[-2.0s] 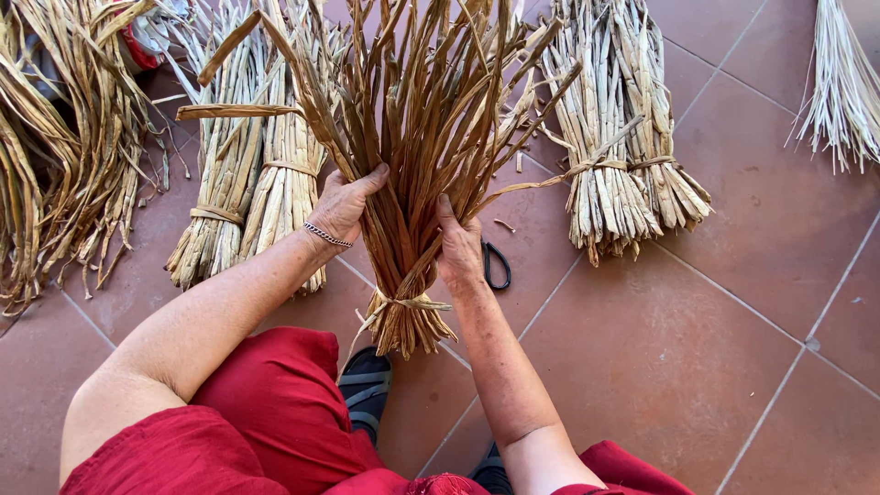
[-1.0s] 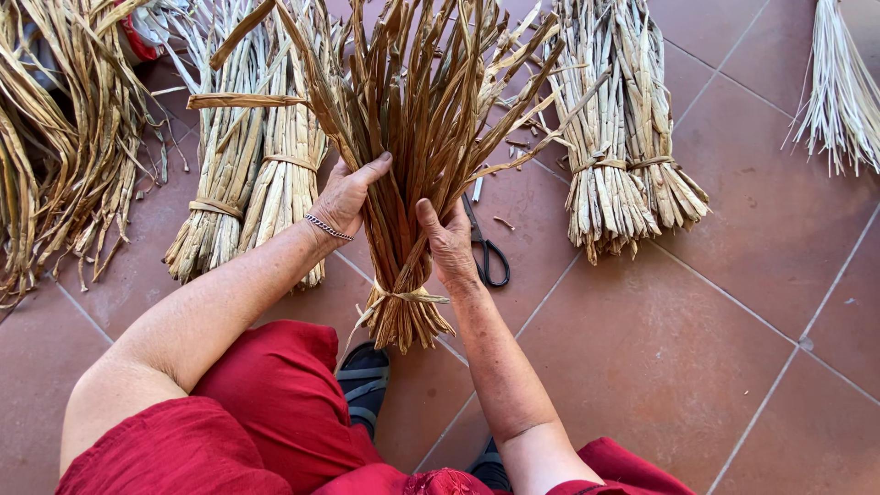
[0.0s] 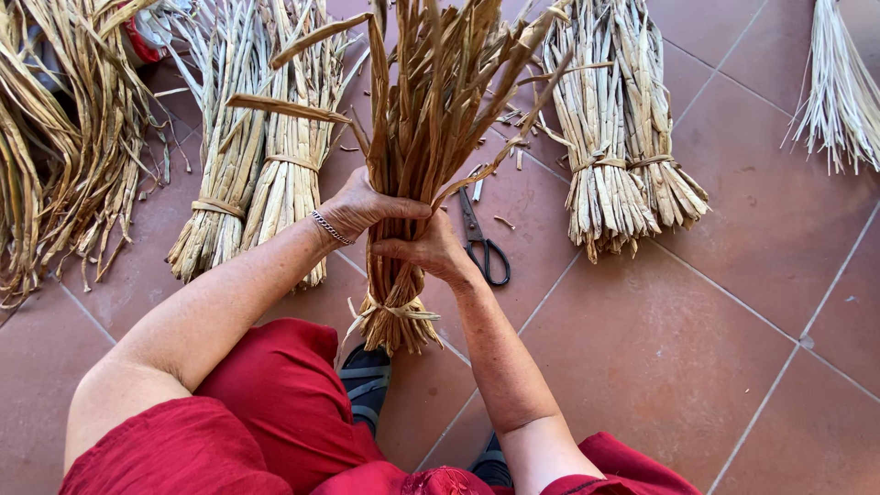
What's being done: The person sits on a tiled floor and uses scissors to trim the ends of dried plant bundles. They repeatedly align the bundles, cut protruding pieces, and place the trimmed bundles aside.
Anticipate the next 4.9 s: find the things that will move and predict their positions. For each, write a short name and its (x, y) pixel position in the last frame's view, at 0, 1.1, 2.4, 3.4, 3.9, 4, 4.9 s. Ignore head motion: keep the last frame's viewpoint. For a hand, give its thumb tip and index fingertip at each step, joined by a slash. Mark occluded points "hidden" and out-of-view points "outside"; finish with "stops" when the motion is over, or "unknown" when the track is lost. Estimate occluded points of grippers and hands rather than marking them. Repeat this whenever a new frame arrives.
tied bundle of dried stalks with bent tips: (408, 165) (402, 172) (414, 158) (351, 155) (360, 157) stops
black scissors: (476, 237) (476, 237) (476, 237) (479, 240) (479, 239) (486, 236) (443, 196)
left hand: (420, 212)/(426, 182) (416, 207)/(421, 187) (422, 203)/(422, 176) (376, 180)/(369, 155) (383, 180)/(377, 153) stops
right hand: (377, 249)/(384, 209) (424, 186)/(423, 173) (472, 168)/(473, 166) (490, 277)/(496, 257) (473, 267)/(497, 244) (469, 251)/(497, 243) (452, 226)/(439, 189)

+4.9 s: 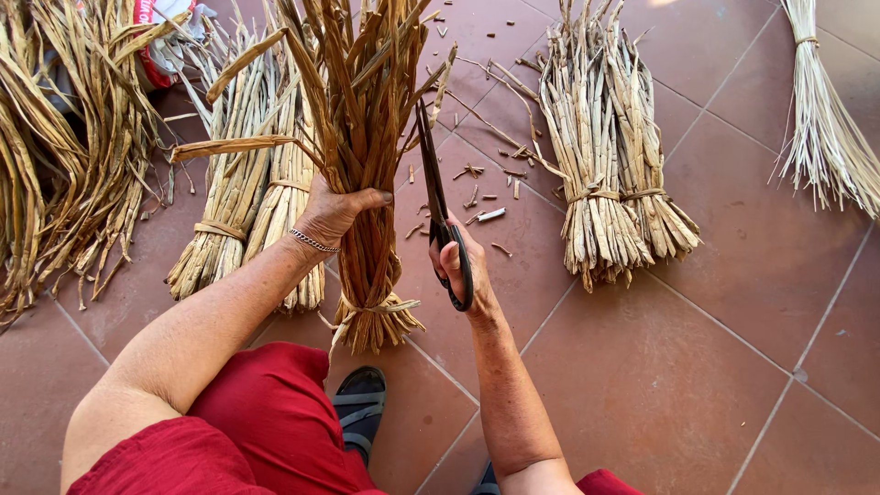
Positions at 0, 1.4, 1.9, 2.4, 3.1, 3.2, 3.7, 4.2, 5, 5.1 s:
tied bundle of dried stalks with bent tips: (360, 172) (213, 158) hidden hidden (253, 172) (257, 170) (235, 151) stops
black scissors: (440, 213) (467, 236) (450, 239) (464, 258) stops
tied bundle of pale dried stalks: (583, 151) (583, 151) (583, 151) (583, 151) (583, 151) (583, 151) (583, 151) (583, 151) (534, 84) (502, 76)
left hand: (387, 196)/(381, 167) (232, 125)/(214, 98) unknown
right hand: (448, 242)/(435, 206) (461, 259)/(482, 236) (439, 265)/(452, 248) (294, 295)/(303, 246) (283, 299)/(281, 250) (286, 297)/(283, 252) (428, 236)/(431, 218) (554, 205)/(613, 168) (547, 170)/(568, 144) (527, 175)/(543, 144)

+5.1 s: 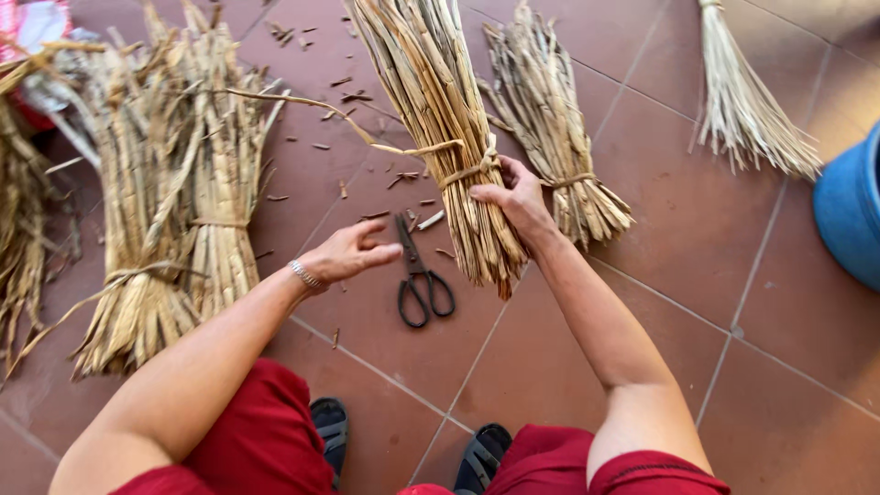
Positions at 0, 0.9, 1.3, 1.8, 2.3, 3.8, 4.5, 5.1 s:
black scissors: (415, 268) (415, 268) (415, 268) (415, 268) (415, 268) (420, 271) (464, 172) (553, 57)
tied bundle of pale dried stalks: (437, 96) (356, 182) (388, 212) (351, 213) (305, 212) (266, 247) (275, 247) (293, 244)
left hand: (394, 253)/(381, 221) (339, 203)/(344, 184) (383, 244)/(375, 189) (371, 251)/(304, 129) (332, 220)/(326, 190) (289, 219)/(288, 230) (304, 214)/(293, 200) (338, 218)/(331, 205)
right hand: (476, 191)/(486, 158) (416, 247)/(401, 191) (408, 233)/(405, 191) (335, 263)/(342, 211) (300, 288)/(319, 217) (428, 315)/(433, 291) (452, 196)/(450, 175) (562, 77)/(541, 35)

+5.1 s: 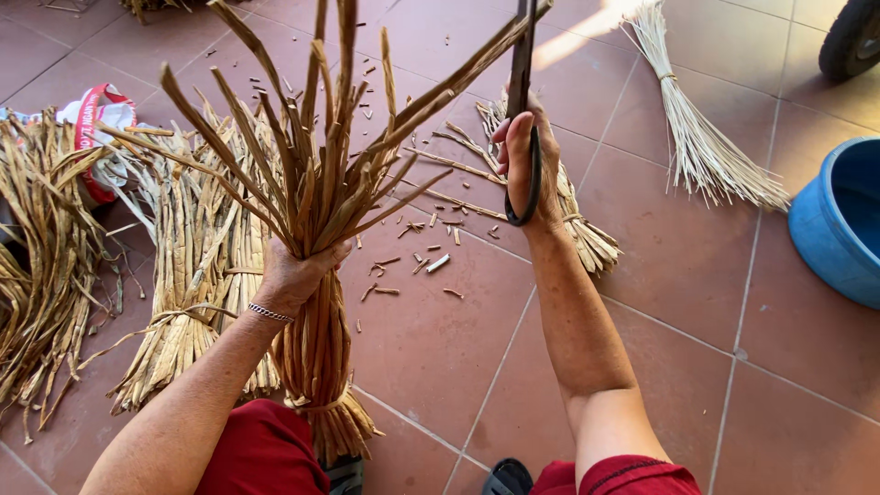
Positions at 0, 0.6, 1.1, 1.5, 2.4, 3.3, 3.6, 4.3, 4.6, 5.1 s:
black scissors: (520, 103) (520, 116) (515, 122) (552, 111) (513, 109) (351, 195) (396, 183) (422, 220) (418, 213) (414, 218)
tied bundle of pale dried stalks: (309, 268) (306, 265) (307, 265) (306, 258) (328, 254) (334, 251) (320, 252) (303, 259) (308, 263) (313, 265)
left hand: (349, 244)/(343, 233) (343, 245)/(338, 236) (345, 250)/(338, 240) (342, 240)/(336, 230) (364, 257)/(350, 234) (361, 251)/(339, 234) (353, 249)/(339, 227) (347, 245)/(337, 229) (351, 244)/(338, 221) (355, 247)/(342, 220)
right hand: (524, 116)/(511, 89) (529, 125)/(501, 114) (525, 131)/(494, 106) (540, 128)/(520, 100) (497, 125)/(494, 92) (372, 243)/(389, 170) (406, 213)/(403, 176) (438, 226)/(419, 223) (441, 214)/(409, 221) (431, 222)/(409, 230)

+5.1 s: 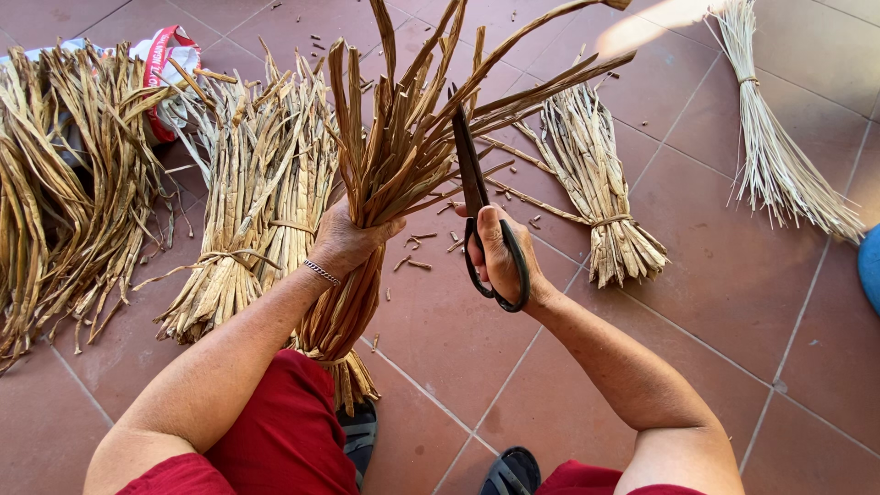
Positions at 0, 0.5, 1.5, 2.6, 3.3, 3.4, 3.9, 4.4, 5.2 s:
black scissors: (478, 203) (492, 218) (504, 186) (513, 186) (477, 226) (466, 239) (449, 209) (446, 220) (437, 229)
tied bundle of pale dried stalks: (360, 237) (357, 236) (355, 238) (348, 240) (323, 226) stops
left hand: (403, 225)/(393, 196) (400, 221)/(389, 193) (396, 225)/(390, 199) (388, 227)/(384, 199) (326, 196)/(348, 207) (324, 190)/(347, 207) stops
right hand: (489, 209)/(460, 214) (490, 235)/(473, 216) (506, 208)/(489, 190) (512, 200)/(492, 189) (474, 246)/(468, 215) (456, 257)/(460, 219) (436, 242)/(456, 190) (434, 244)/(450, 200) (437, 249)/(434, 224)

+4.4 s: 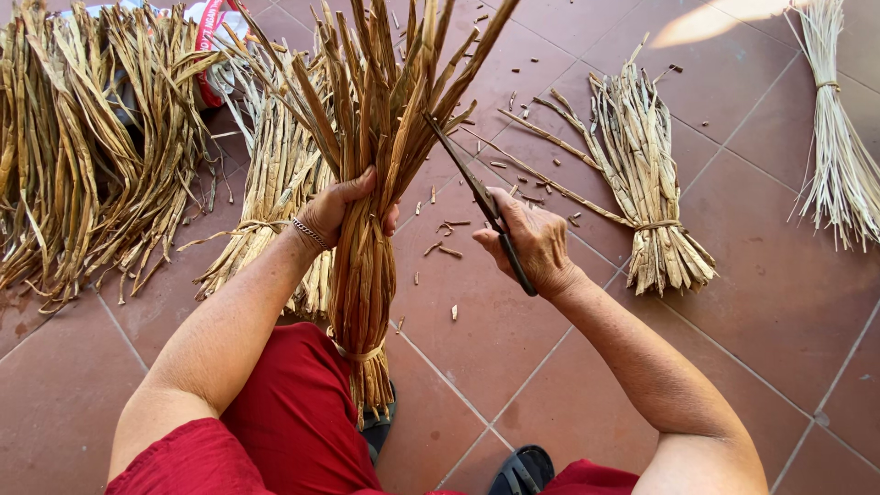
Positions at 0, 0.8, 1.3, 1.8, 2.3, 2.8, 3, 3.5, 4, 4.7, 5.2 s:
black scissors: (488, 209) (478, 217) (458, 245) (449, 261) (481, 229) (498, 266) (512, 285) (520, 294) stops
tied bundle of pale dried stalks: (366, 206) (365, 206) (356, 198) (357, 192) (366, 199) (360, 195) (362, 193) (397, 206) (408, 221) (417, 217) (416, 221)
left hand: (370, 171)/(391, 192) (366, 167)/(390, 192) (358, 155)/(376, 167) (368, 151)/(378, 154) (400, 194)/(392, 171) (395, 180)/(390, 166) (404, 180)/(393, 157) (444, 193)/(385, 142) (430, 210)/(417, 169) (407, 188)/(411, 177) (399, 185)/(404, 176)
right hand: (472, 233)/(493, 189) (476, 237)/(474, 212) (456, 271)/(465, 229) (445, 278)/(453, 247) (478, 241)/(475, 228) (496, 284)/(509, 259) (517, 306)/(522, 278) (382, 291)/(426, 206) (407, 241)/(408, 226) (450, 224)/(440, 208) (461, 226)/(447, 209)

